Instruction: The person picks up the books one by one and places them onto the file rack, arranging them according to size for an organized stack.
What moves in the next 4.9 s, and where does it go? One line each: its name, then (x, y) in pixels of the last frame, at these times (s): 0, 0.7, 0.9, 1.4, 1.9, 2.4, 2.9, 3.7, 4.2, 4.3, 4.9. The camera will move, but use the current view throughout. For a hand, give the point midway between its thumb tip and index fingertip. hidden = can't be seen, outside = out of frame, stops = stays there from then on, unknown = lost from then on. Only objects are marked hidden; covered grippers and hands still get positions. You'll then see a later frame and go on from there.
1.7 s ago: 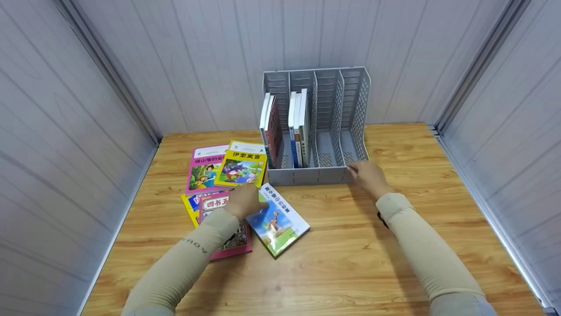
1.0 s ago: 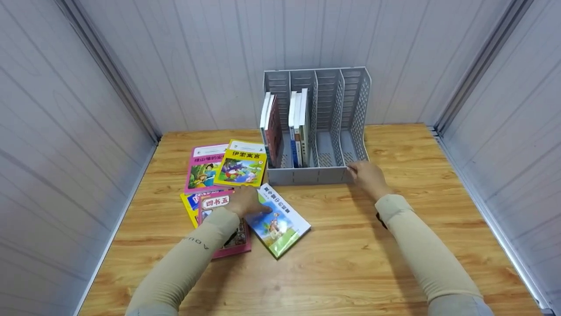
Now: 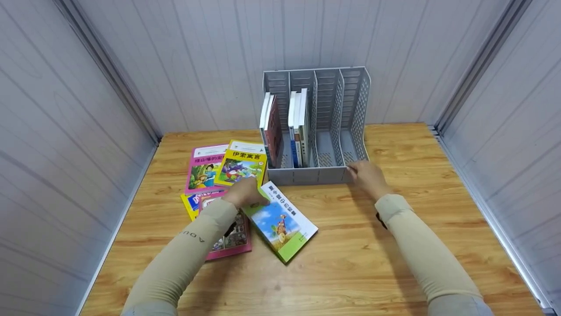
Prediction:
green and white book with sky cover: (280, 222) (282, 219) (282, 217) (285, 206) (297, 175) (302, 158) (312, 166) (320, 150) (338, 120) stops
left hand: (262, 198) (268, 196) (270, 196) (273, 185) (275, 162) (279, 154) (285, 159) (281, 152) (284, 154) (286, 156) (290, 170)
right hand: (344, 166) (344, 166) (344, 166) (343, 159) (333, 152) (310, 175) (310, 172) (326, 155) (339, 136) (340, 134) (333, 130)

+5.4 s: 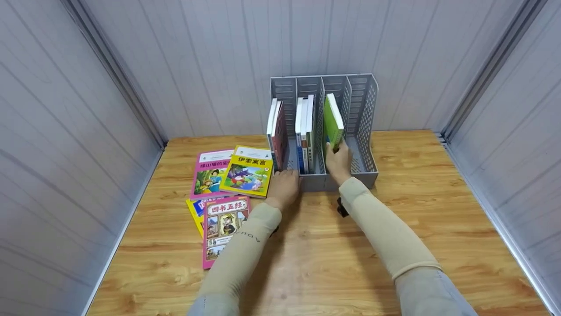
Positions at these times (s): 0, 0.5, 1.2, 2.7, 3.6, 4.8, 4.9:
green and white book with sky cover: (333, 126) (327, 129) (325, 134) (338, 135) stops
pink book with comic panel cover: (227, 230) (227, 230) (227, 230) (227, 230) (232, 234) (246, 241) (247, 240)
left hand: (296, 176) (297, 175) (296, 176) (240, 201) (228, 217) (241, 213) (242, 213)
right hand: (327, 138) (324, 137) (322, 141) (341, 172) stops

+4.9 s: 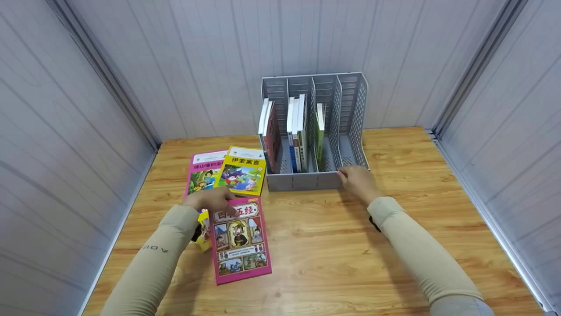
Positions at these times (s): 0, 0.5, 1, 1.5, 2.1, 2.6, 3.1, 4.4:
pink book with comic panel cover: (239, 239) (255, 216) (278, 173) (297, 159) (308, 163) (321, 156) (335, 120) (326, 130)
left hand: (236, 212) (240, 196) (255, 165) (273, 157) (282, 162) (280, 155) (285, 159) (289, 174)
right hand: (334, 173) (334, 159) (322, 148) (297, 173) (306, 166) (319, 155) (340, 131) (322, 141)

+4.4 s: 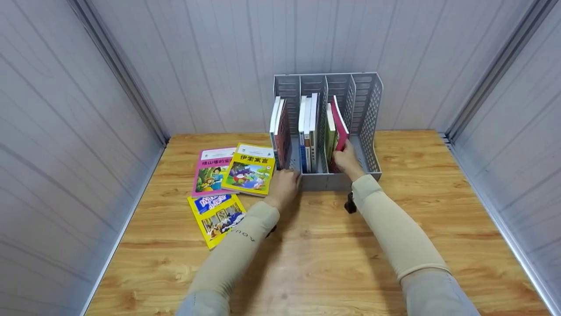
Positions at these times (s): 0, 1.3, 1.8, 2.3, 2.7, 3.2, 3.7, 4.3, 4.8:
pink book with comic panel cover: (338, 131) (336, 134) (347, 138) stops
yellow book with blue title panel: (219, 217) (219, 217) (219, 217) (219, 217) (221, 221) (221, 220) (220, 220) (213, 213) (194, 206)
left hand: (298, 174) (298, 175) (283, 173) (235, 192) (207, 210) (206, 208) (207, 206) (197, 199) (180, 191)
right hand: (333, 142) (332, 148) (344, 156) (343, 170) stops

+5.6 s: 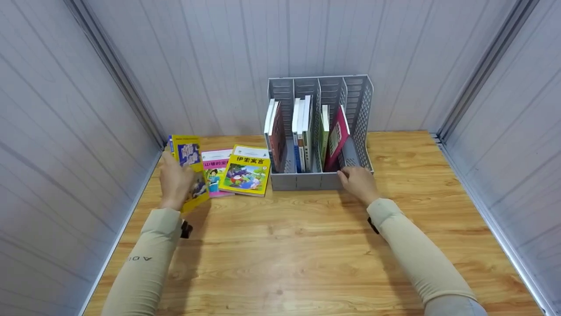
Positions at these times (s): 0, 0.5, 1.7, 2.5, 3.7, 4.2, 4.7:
yellow book with blue title panel: (188, 173) (207, 150) (263, 146) (286, 149) (310, 156) (321, 139) (358, 115)
left hand: (178, 158) (191, 144) (243, 145) (270, 149) (290, 153) (287, 151) (288, 160)
right hand: (337, 174) (337, 173) (314, 153) (293, 164) (309, 162) (331, 148) (359, 132)

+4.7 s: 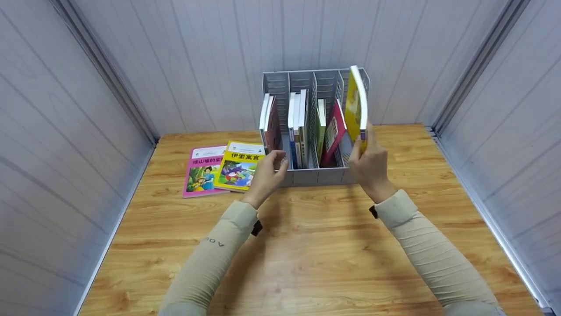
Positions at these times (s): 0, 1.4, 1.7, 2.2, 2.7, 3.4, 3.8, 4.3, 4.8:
yellow book with blue title panel: (356, 110) (334, 112) (332, 117) (328, 123) (326, 129) stops
left hand: (284, 156) (284, 171) (285, 171) (285, 171) (286, 171) (285, 171) (277, 172) (234, 167) (227, 178)
right hand: (357, 127) (329, 124) (328, 127) (325, 132) (322, 137) (324, 144) (335, 143) (334, 163) (332, 166)

